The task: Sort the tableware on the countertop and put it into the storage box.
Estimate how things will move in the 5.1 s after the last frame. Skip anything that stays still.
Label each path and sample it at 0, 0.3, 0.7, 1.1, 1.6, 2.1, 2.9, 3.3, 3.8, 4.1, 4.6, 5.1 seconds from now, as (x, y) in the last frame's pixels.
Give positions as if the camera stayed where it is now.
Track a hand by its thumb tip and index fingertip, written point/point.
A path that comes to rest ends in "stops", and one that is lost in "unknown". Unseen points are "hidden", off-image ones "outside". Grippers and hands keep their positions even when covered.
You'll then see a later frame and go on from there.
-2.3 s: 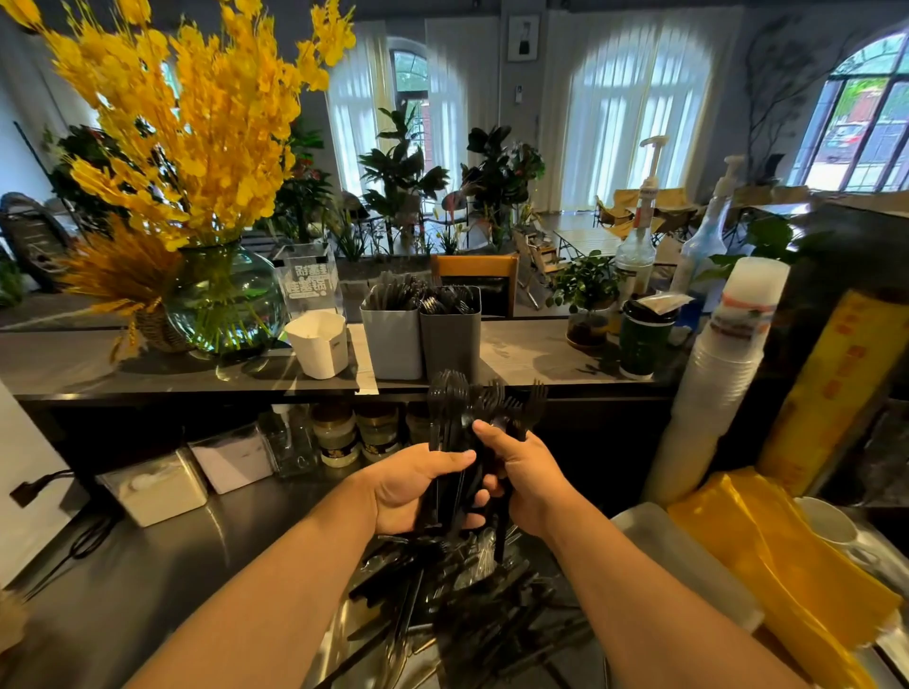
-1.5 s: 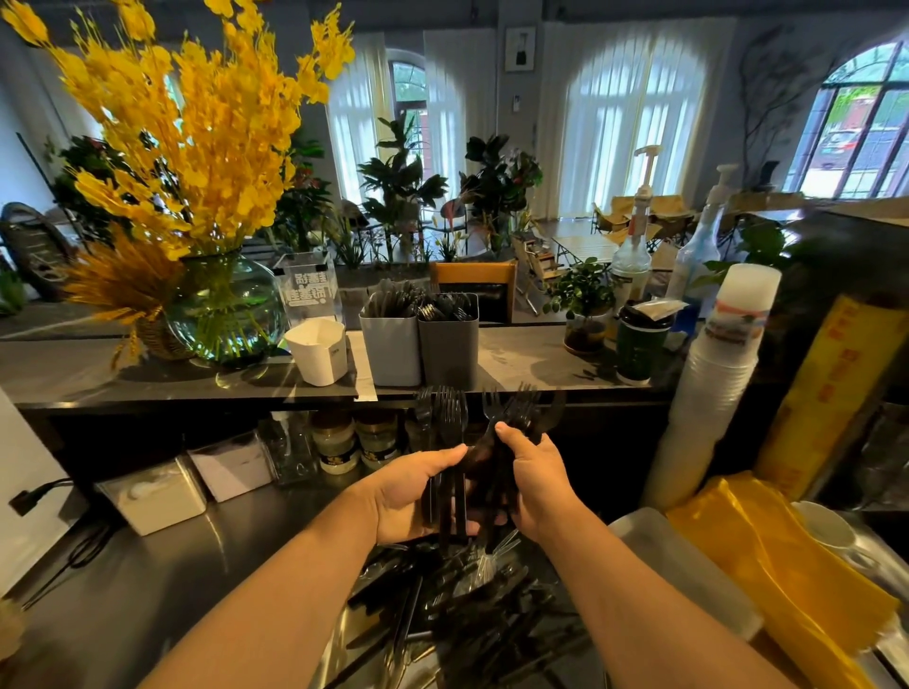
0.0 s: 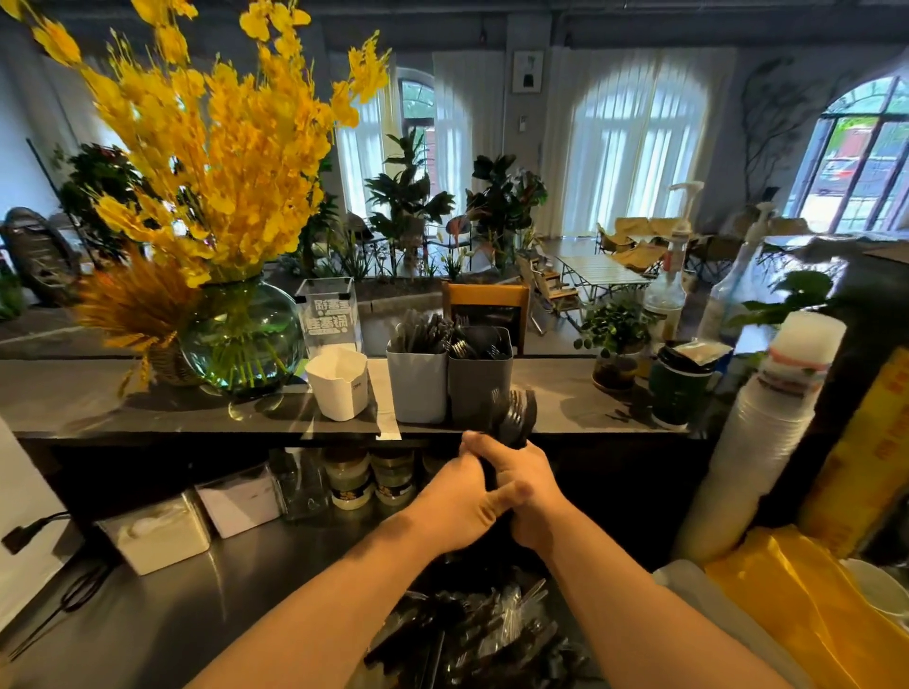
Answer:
bunch of black plastic forks: (506, 443) (516, 368) (542, 288) (502, 295) (486, 328) (476, 327) (475, 347) (483, 348) (478, 344) stops
left hand: (536, 481)/(477, 446) (533, 386)/(495, 375) (481, 346)/(454, 317) (495, 347)/(475, 319) (492, 349)/(475, 311) (493, 346)/(468, 314) (487, 355)/(468, 302) (495, 344)/(466, 309) (492, 346)/(468, 298) (485, 352)/(471, 298) (486, 360)/(472, 300) (483, 354)/(461, 282)
right hand: (464, 437)/(468, 446) (490, 361)/(495, 374) (521, 267)/(526, 270) (481, 292)/(486, 297) (463, 315)/(485, 307) (467, 275)/(473, 304) (465, 304)/(465, 304) (458, 291)/(460, 284) (474, 301)/(470, 312) (450, 331)/(462, 308) (453, 339)/(475, 308) (450, 346)/(466, 318)

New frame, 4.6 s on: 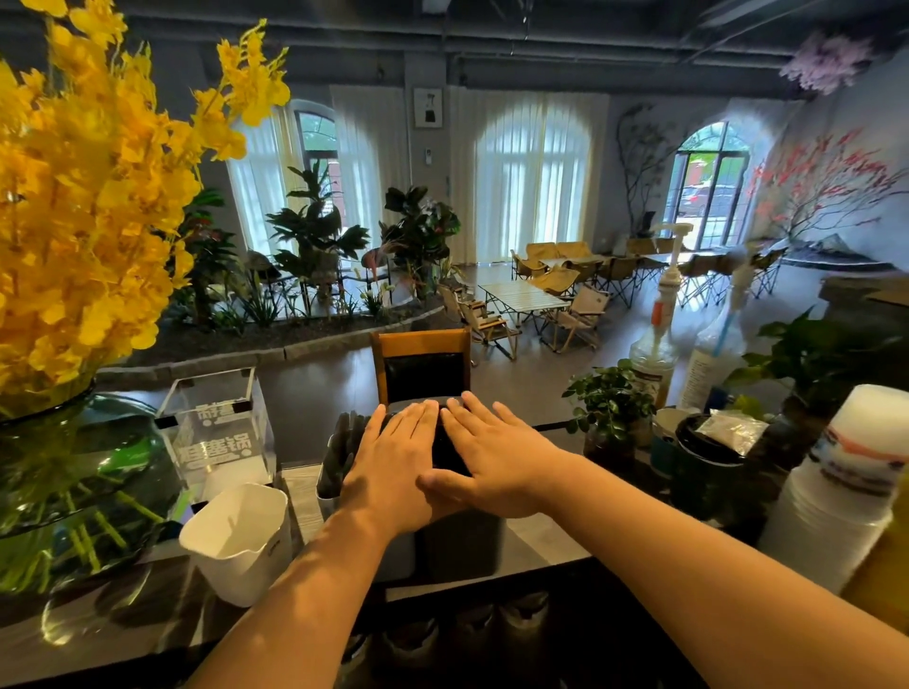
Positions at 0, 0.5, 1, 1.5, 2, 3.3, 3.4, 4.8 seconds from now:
left hand: (470, 483)/(437, 393) (467, 477)/(423, 375) (493, 471)/(449, 387) (515, 661)/(475, 555) outside outside outside outside
right hand: (425, 471)/(443, 404) (421, 483)/(432, 421) (481, 407)/(481, 401) (525, 594)/(513, 600) outside outside outside outside

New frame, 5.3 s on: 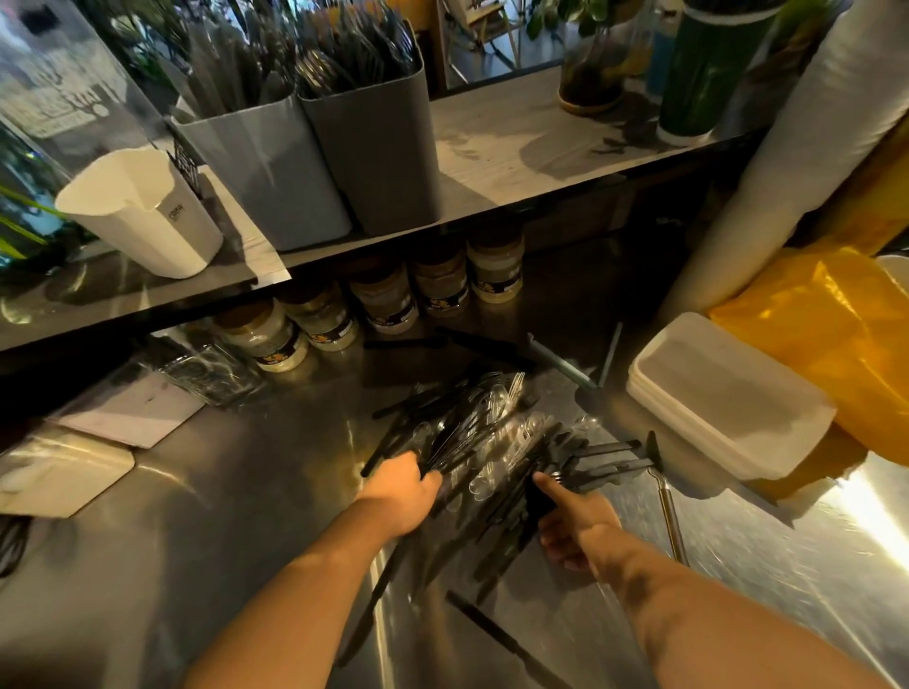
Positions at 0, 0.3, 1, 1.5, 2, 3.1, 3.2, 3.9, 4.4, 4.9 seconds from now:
bunch of mixed black plastic cutlery: (440, 446) (434, 438) (435, 412) (305, 338) (114, 326) outside outside outside (138, 131) (141, 105)
small clear plastic spoon: hidden hidden (471, 453) (426, 333) (282, 244) hidden hidden hidden hidden hidden
bunch of black plastic knives: hidden hidden hidden hidden hidden (99, 340) (97, 338) (281, 322) (476, 138) outside
left hand: (434, 469)/(420, 476) (426, 462)/(421, 477) (429, 436)/(428, 453) (312, 365)/(339, 392) (166, 351)/(168, 384) outside/(5, 296) outside/(11, 289) (62, 252)/(61, 291) (217, 231)/(226, 265) (228, 210)/(245, 253)
right hand: (535, 475)/(541, 526) (550, 487)/(554, 532) (476, 439)/(450, 453) (439, 360)/(466, 408) (297, 288)/(283, 338) (75, 161)/(113, 199) (50, 205)/(105, 257) (332, 352)/(283, 369) (395, 63)/(419, 114) outside/(272, 2)

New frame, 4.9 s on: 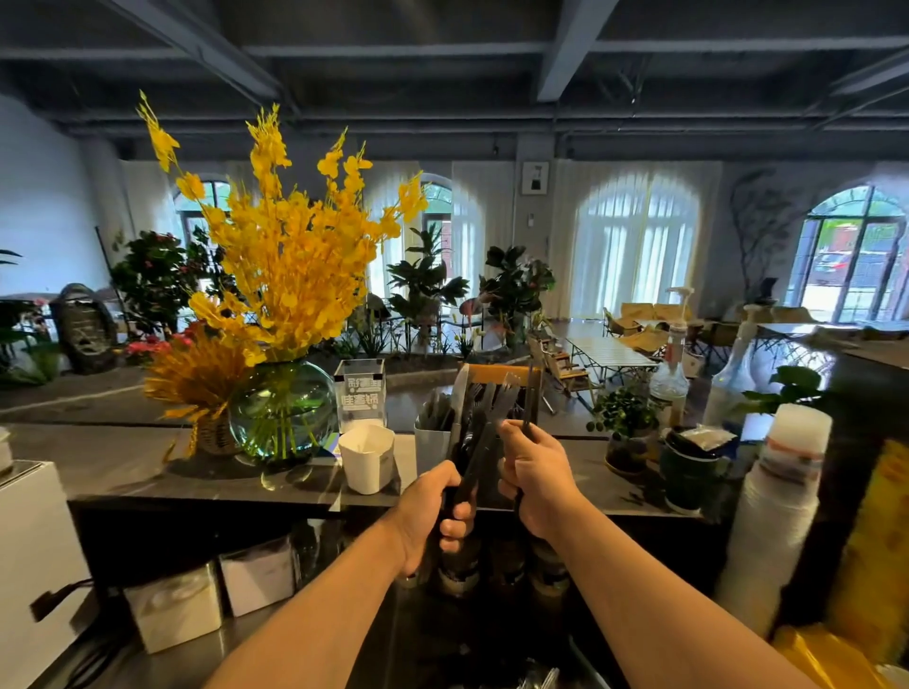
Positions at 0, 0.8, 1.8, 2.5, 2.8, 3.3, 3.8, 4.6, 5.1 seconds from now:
bunch of mixed black plastic cutlery: (462, 452) (463, 449) (451, 452) (466, 459) (453, 446) (459, 449) (461, 465) (413, 440) (389, 430)
bunch of black plastic knives: (528, 423) (547, 429) (547, 446) (510, 413) (546, 388) (544, 415) (580, 414) (547, 406) (466, 355)
left hand: (464, 481)/(467, 496) (461, 477)/(464, 492) (460, 474)/(468, 484) (467, 489)/(470, 498) (455, 450)/(457, 487) (472, 460)/(468, 493) (472, 479)/(468, 513) (424, 446)/(428, 473) (397, 435)/(397, 458)
right hand: (499, 426)/(496, 431) (533, 411)/(526, 420) (543, 408)/(534, 425) (462, 392)/(481, 414) (519, 366)/(519, 382) (501, 383)/(514, 403) (558, 369)/(557, 379) (536, 376)/(535, 388) (453, 326)/(450, 346)

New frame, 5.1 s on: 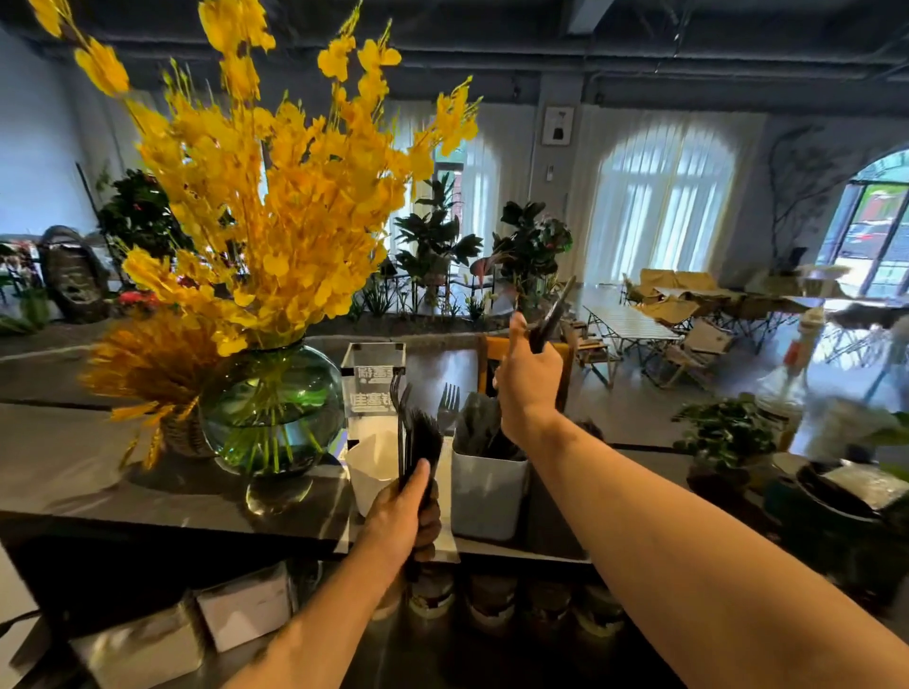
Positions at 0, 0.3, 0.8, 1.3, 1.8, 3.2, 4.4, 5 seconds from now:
bunch of mixed black plastic cutlery: (419, 457) (411, 455) (407, 458) (442, 469) (465, 523) (507, 390) (557, 512) (657, 478)
bunch of black plastic knives: (531, 355) (508, 388) (486, 422) stops
left hand: (429, 464)/(430, 500) (419, 464)/(426, 499) (414, 464)/(423, 500) (448, 478)/(460, 499) (441, 525)/(487, 535) (412, 500)/(435, 543) (498, 518)/(528, 562) (622, 567)/(588, 606)
right hand: (516, 314)/(512, 344) (480, 356)/(483, 376) (507, 338)/(492, 356) (420, 446)/(419, 465) (484, 446)/(460, 463) (489, 404)/(489, 411) (552, 442)/(519, 477) (608, 440)/(622, 460)

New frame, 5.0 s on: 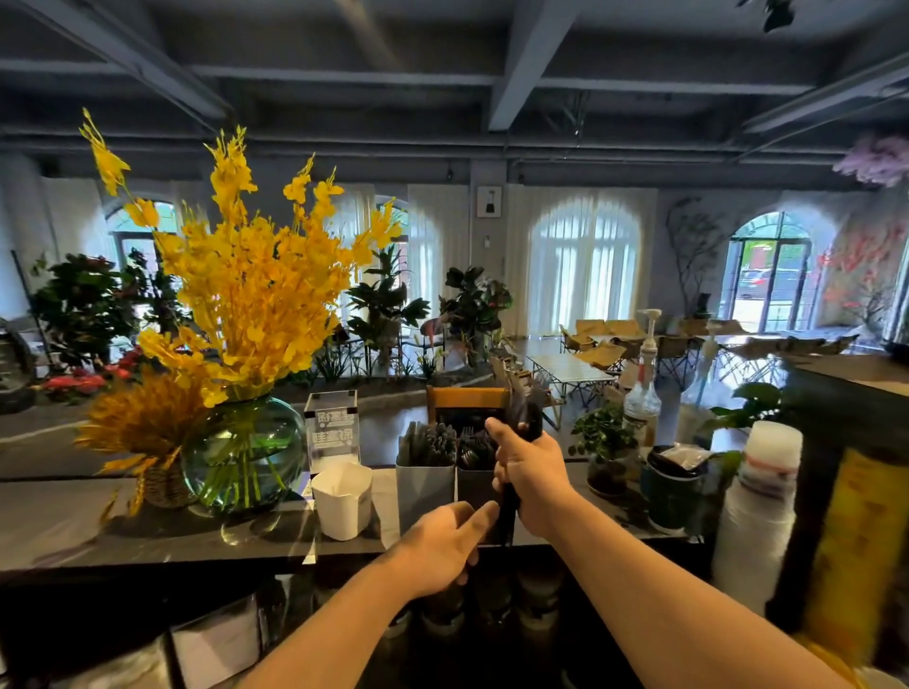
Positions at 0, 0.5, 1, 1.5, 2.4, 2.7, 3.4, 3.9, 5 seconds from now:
bunch of mixed black plastic cutlery: (520, 448) (515, 390) (493, 418) (486, 431) (480, 446) (483, 447) stops
left hand: (496, 500)/(484, 537) (471, 430)/(466, 441) (472, 437)/(473, 428) (467, 443)/(474, 435) (470, 436)/(473, 429) (468, 431)/(473, 431) (479, 424)/(476, 427) (514, 522)/(508, 527) outside
right hand: (487, 426)/(497, 438) (498, 373)/(501, 384) (473, 414)/(485, 431) (468, 433)/(502, 405) (474, 437)/(473, 429) (476, 443)/(479, 427) (499, 430)/(503, 421) (542, 545)/(540, 551) outside

